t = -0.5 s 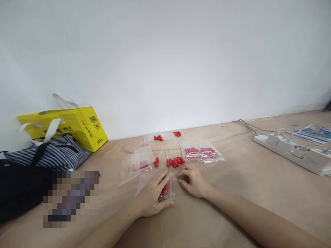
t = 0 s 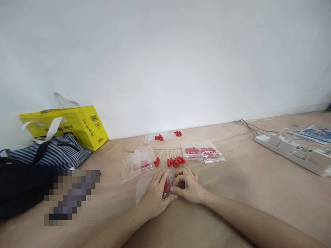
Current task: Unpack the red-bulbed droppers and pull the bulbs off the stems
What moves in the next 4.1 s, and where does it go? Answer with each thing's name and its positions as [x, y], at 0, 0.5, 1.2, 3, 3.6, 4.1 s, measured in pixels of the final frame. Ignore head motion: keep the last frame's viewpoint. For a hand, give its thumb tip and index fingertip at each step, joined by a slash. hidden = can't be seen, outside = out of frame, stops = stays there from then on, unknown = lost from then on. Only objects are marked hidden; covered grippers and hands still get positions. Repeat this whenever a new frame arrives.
clear zip bag: [155, 188] [157, 190] [157, 194] [159, 197] [162, 193] [162, 191]
left hand: [175, 198]/[169, 171] [165, 178]/[175, 179] [166, 181]/[169, 186] unknown
right hand: [171, 189]/[175, 189] [173, 189]/[174, 191] [173, 188]/[169, 190] [178, 183]/[181, 189] [178, 189]/[177, 194] [170, 201]/[167, 183]

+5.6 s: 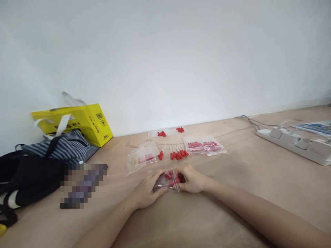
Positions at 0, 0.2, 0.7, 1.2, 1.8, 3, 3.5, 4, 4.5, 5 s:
clear zip bag: [166, 182] [166, 181] [168, 179] [168, 180] [167, 181] [168, 183] [170, 183] [166, 184] [160, 184] [128, 158]
bunch of red-bulbed droppers: [172, 181] [178, 178] [197, 156] [171, 150] [169, 154] [168, 154] [168, 154] [168, 154] hidden hidden
bunch of red-bulbed droppers: hidden hidden [165, 175] [165, 175] [165, 175] [173, 182] [187, 164] [178, 148] [173, 154] hidden
left hand: [165, 189]/[167, 172] [165, 189]/[168, 172] [164, 188]/[167, 171] [161, 185]/[165, 173] [159, 187]/[163, 173] [163, 190]/[167, 177] [162, 190]/[166, 177] [156, 179]/[155, 173] [151, 175]/[149, 178] [131, 163]/[125, 154]
right hand: [175, 188]/[175, 184] [178, 186]/[178, 181] [202, 156]/[202, 154] [173, 151]/[170, 150] [173, 158]/[172, 156] [176, 187]/[177, 178] [189, 163]/[190, 161] [180, 148]/[176, 147] [177, 156]/[173, 154] [159, 161]/[158, 161]

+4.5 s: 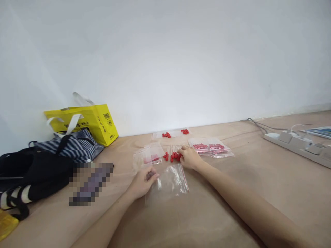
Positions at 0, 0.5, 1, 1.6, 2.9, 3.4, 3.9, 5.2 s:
clear zip bag: [167, 184] [135, 157] [134, 154] [129, 165] [130, 170] stops
clear zip bag: [149, 159] [149, 159] [149, 159] [150, 159] [179, 190] [175, 184] [173, 187] [173, 190]
left hand: [158, 174]/[155, 178] [137, 162]/[131, 153] [132, 159]/[134, 156] [139, 168]/[141, 161] [178, 197]/[181, 177] [174, 176]/[179, 171] [177, 173]/[182, 175] [177, 172]/[182, 174]
right hand: [183, 157]/[178, 154] [165, 161]/[164, 161] [156, 165]/[152, 164] [156, 162]/[155, 161] [184, 178]/[190, 182] [184, 173]/[185, 181] [184, 178]/[185, 184] [186, 174]/[186, 181]

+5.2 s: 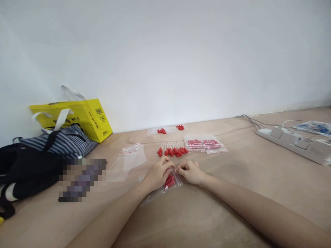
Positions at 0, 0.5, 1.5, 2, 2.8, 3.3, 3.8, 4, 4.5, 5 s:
clear zip bag: [164, 186] [164, 186] [163, 190] [170, 179] [169, 179] [167, 179] [171, 179] stops
bunch of red-bulbed droppers: hidden hidden hidden hidden [171, 178] [175, 178] [187, 169] [190, 167] [172, 139] [160, 149]
left hand: [170, 169]/[175, 170] [168, 170]/[172, 175] [173, 173]/[173, 177] [173, 178]/[175, 164] [166, 186]/[167, 169] stops
right hand: [179, 170]/[178, 176] [179, 170]/[178, 176] [177, 172]/[180, 179] [183, 167]/[182, 169] [178, 187]/[177, 177] [178, 186]/[176, 178] [191, 174]/[186, 163] [190, 166]/[190, 163] [171, 139]/[170, 138] [157, 152]/[160, 151]

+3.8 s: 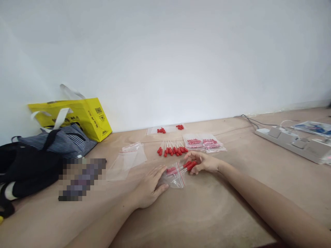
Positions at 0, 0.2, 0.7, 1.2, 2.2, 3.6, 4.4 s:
clear zip bag: [171, 178] [171, 177] [171, 178] [171, 180] [171, 178] [172, 179] [167, 183]
bunch of red-bulbed droppers: [187, 167] [189, 166] [172, 139] [160, 148] [162, 150] [162, 150] [157, 149]
bunch of red-bulbed droppers: [169, 172] [169, 172] [169, 172] [169, 172] [170, 172] [200, 158] [170, 147]
right hand: [190, 173]/[186, 162] [189, 165]/[190, 162] [171, 138]/[170, 138] [157, 151]/[160, 151] [175, 177]/[175, 172] [204, 160]/[201, 156] [173, 147]/[169, 146]

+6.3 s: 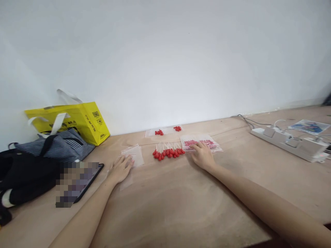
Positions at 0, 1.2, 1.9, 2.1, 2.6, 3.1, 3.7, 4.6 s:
clear zip bag: [190, 143] [175, 148] [165, 191] [163, 193] stops
left hand: [132, 161]/[130, 156] [143, 163]/[144, 157] [173, 170]/[179, 166] [174, 170]/[177, 174] [169, 170]/[171, 175] [174, 172]/[175, 177] [170, 170]/[172, 175] [171, 169]/[172, 173]
right hand: [192, 153]/[189, 149] [189, 137]/[189, 138] [173, 177]/[172, 168] [172, 178]/[172, 164] [177, 179]/[175, 165] [177, 178]/[175, 164] [174, 177]/[171, 173] [171, 175]/[175, 178]

